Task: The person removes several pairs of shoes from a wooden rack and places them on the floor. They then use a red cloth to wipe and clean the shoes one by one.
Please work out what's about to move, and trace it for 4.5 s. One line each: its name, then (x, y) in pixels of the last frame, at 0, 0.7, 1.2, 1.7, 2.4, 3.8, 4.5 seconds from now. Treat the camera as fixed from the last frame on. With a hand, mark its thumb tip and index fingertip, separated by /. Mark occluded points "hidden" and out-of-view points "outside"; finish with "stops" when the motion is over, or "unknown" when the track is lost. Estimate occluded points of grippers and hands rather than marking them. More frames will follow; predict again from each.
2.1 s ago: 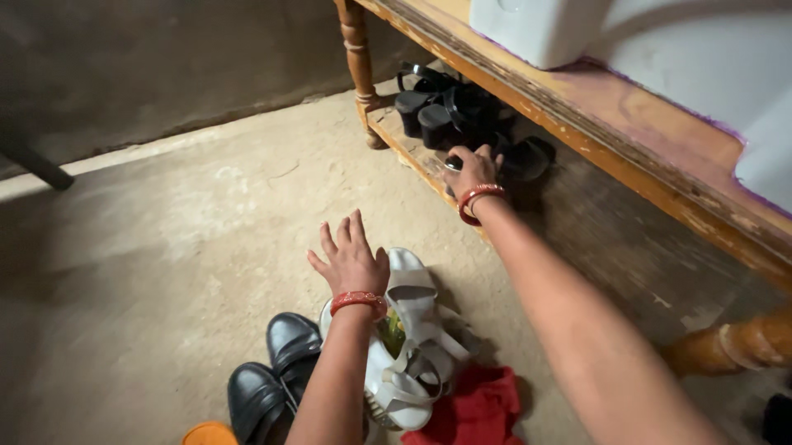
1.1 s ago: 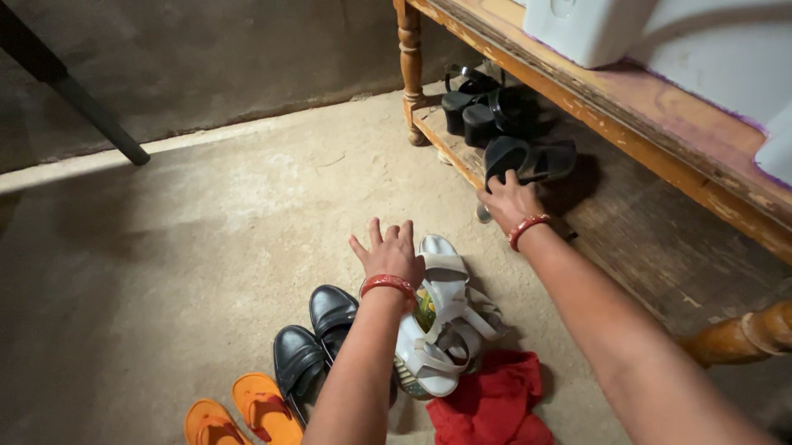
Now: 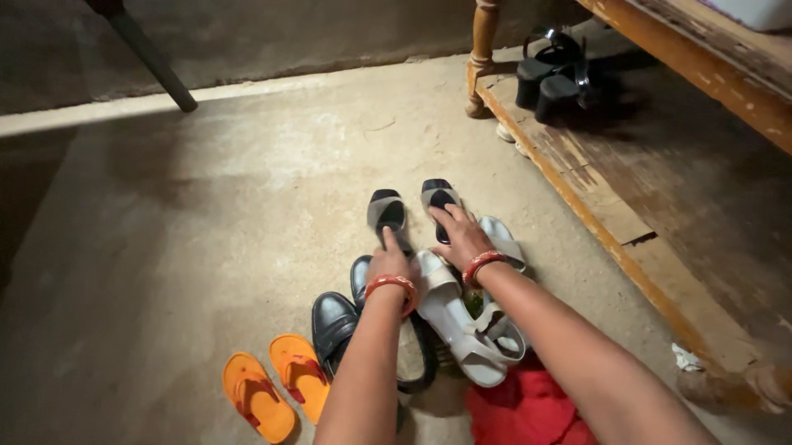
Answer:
black ankle-strap block-heel sandal: (542, 67) (542, 67) (542, 67) (542, 67) (536, 76) (304, 272) (308, 271)
black ankle-strap block-heel sandal: (572, 89) (572, 89) (572, 89) (572, 89) (583, 79) (341, 245) (346, 243)
left hand: (416, 259)/(381, 226) (443, 273)/(433, 233) (488, 193)/(488, 148) (495, 129)/(497, 80) (490, 163)/(496, 128) (335, 308)/(291, 284) (385, 220)/(376, 184)
right hand: (436, 250)/(432, 209) (444, 244)/(434, 232) (492, 168)/(510, 126) (508, 94)/(534, 42) (532, 104)/(540, 91) (325, 269)/(318, 266) (391, 218)/(384, 191)

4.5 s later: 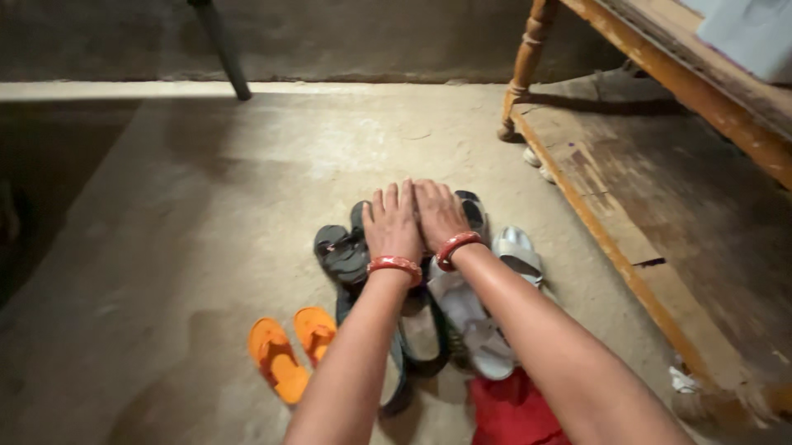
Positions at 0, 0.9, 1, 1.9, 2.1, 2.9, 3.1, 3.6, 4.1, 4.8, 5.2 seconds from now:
blue slip-on shoe with white sole: hidden (526, 142) (526, 142) (526, 142) (526, 142) (516, 146) (492, 154) (488, 160) (477, 168) (482, 174) (479, 176)
blue slip-on shoe with white sole: hidden hidden hidden hidden hidden hidden (529, 171) (519, 172) (509, 173) (528, 187) (523, 193)
left hand: (409, 208)/(405, 175) (493, 196)/(487, 161) (499, 199)/(490, 160) (485, 195)/(456, 164) (485, 195)/(457, 164) (487, 199)/(461, 166) (472, 196)/(464, 166) (470, 194)/(458, 166) (472, 216)/(459, 197) (472, 214)/(469, 187) (477, 216)/(468, 188)
right hand: (414, 208)/(410, 183) (495, 177)/(521, 150) (494, 175)/(522, 149) (504, 163)/(538, 142) (515, 160)/(543, 151) (520, 151)/(528, 149) (488, 163)/(492, 162) (487, 190)/(490, 175) (480, 212)/(477, 192) (484, 195)/(483, 192) (478, 205)/(482, 189)

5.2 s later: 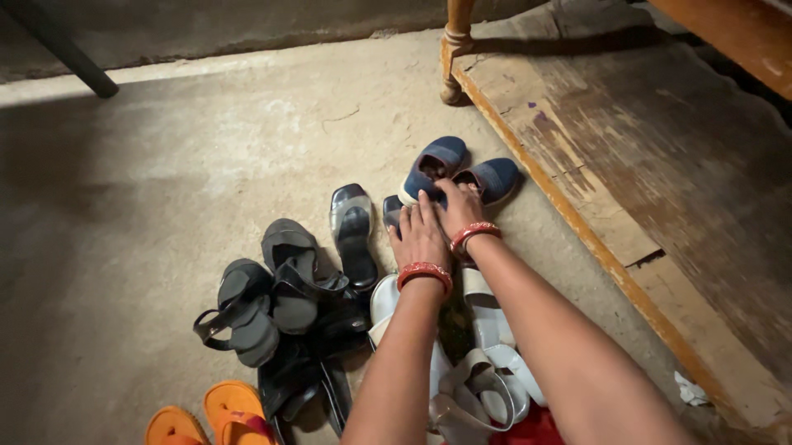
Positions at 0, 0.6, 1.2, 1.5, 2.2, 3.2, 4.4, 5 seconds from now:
blue slip-on shoe with white sole: (432, 169) (433, 200) (432, 209) (436, 198) (400, 227) (73, 390) (165, 426) (165, 426)
blue slip-on shoe with white sole: (486, 183) (480, 195) (482, 205) (468, 211) (429, 228) (126, 347) (212, 375) (212, 375)
red cloth: (532, 430) (532, 430) (532, 430) (532, 430) (532, 430) (532, 430) (532, 430) outside
left hand: (434, 224)/(419, 190) (419, 233)/(388, 204) (429, 247)/(412, 216) (422, 242)/(405, 207) (406, 268)/(367, 219) (71, 365)/(65, 361) (461, 438)/(451, 400) outside/(441, 405)
right hand: (435, 205)/(437, 184) (441, 207)/(448, 189) (433, 209)/(447, 209) (448, 182)/(462, 190) (407, 231)/(423, 217) (113, 394)/(102, 363) (475, 435)/(473, 417) outside

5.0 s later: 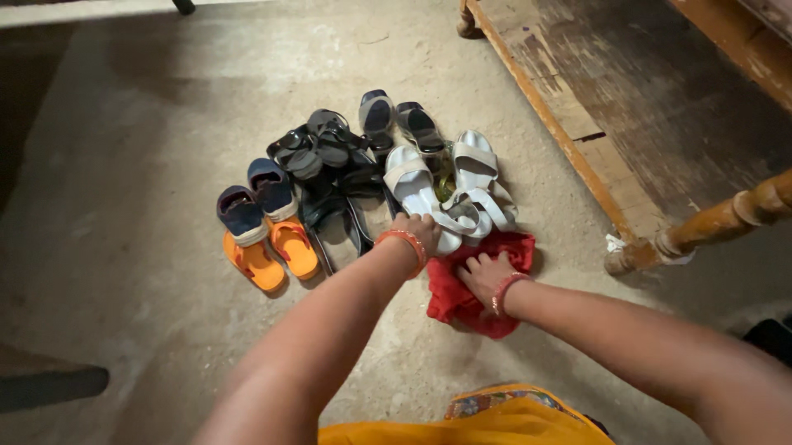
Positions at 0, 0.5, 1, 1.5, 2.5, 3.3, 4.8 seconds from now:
red cloth: (480, 284) (489, 276) (442, 136) (439, 140) (410, 205) (415, 200) (437, 160)
left hand: (424, 251)/(431, 228) (395, 250)/(407, 225) (435, 205)/(428, 189) (438, 161)/(429, 148) (402, 233)/(405, 231) (448, 276)/(414, 238) (417, 205)/(393, 213)
right hand: (479, 309)/(462, 270) (480, 244)/(460, 248) (437, 117)/(434, 111) (437, 148)/(434, 131) (432, 219)/(422, 207) (443, 233)/(437, 209) (433, 197)/(452, 181)

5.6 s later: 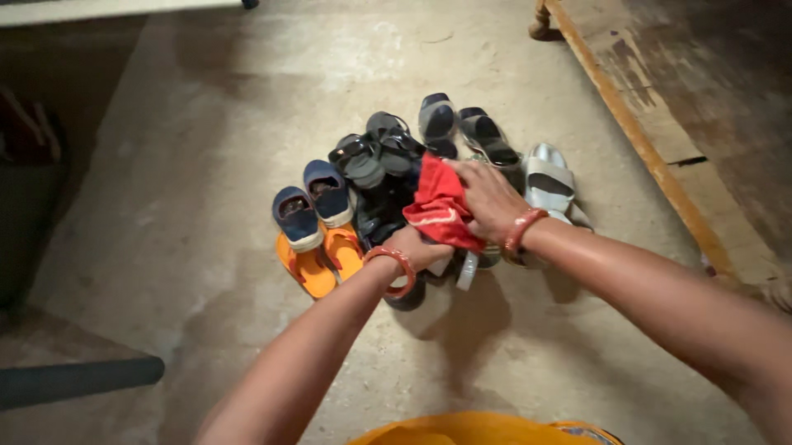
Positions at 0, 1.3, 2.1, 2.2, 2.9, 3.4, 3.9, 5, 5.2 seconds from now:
red cloth: (442, 204) (450, 172) (445, 209) (450, 202) (439, 224) (430, 228) (431, 222) (456, 184) (427, 215)
white platform sandal: (450, 241) (448, 227) (457, 221) (453, 225) (467, 207) (464, 208) (461, 212) (443, 221) (446, 215)
left hand: (452, 249)/(434, 227) (453, 249)/(423, 228) (458, 249)/(438, 226) (458, 253)/(429, 217) (454, 261)/(423, 223) (450, 264)/(433, 226) (453, 262)/(433, 229) (442, 241)/(410, 209) (420, 220)/(416, 215)
right hand: (456, 219)/(452, 178) (455, 182)/(446, 162) (465, 237)/(433, 203) (464, 234)/(435, 193) (469, 239)/(434, 227) (448, 252)/(429, 242) (453, 244)/(431, 232) (467, 208)/(441, 183) (456, 230)/(430, 200)

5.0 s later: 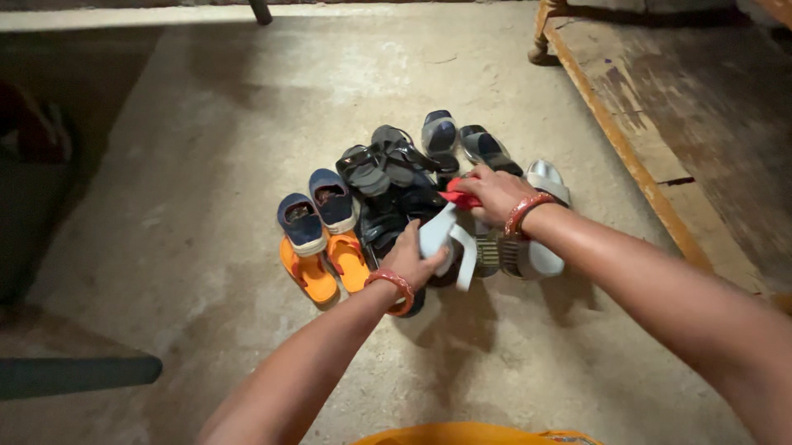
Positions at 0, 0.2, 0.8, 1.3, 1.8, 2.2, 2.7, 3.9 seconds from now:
red cloth: (462, 194) (432, 223) (448, 221) (419, 243) (454, 216) (438, 239) (461, 227) (492, 201)
white platform sandal: (447, 230) (450, 225) (447, 223) (450, 214) (443, 227) (437, 204) (443, 214) (466, 230)
left hand: (446, 249)/(415, 217) (425, 228)/(420, 224) (417, 233)/(415, 238) (440, 270)/(430, 231) (443, 258)/(418, 226) (419, 227)/(412, 233) (438, 243)/(414, 235) (457, 270)/(429, 240)
right hand: (471, 217)/(447, 192) (460, 239)/(435, 208) (460, 239)/(447, 221) (447, 248)/(412, 235) (470, 235)/(444, 217) (454, 264)/(433, 237) (478, 253)/(460, 226) (511, 231)/(492, 200)

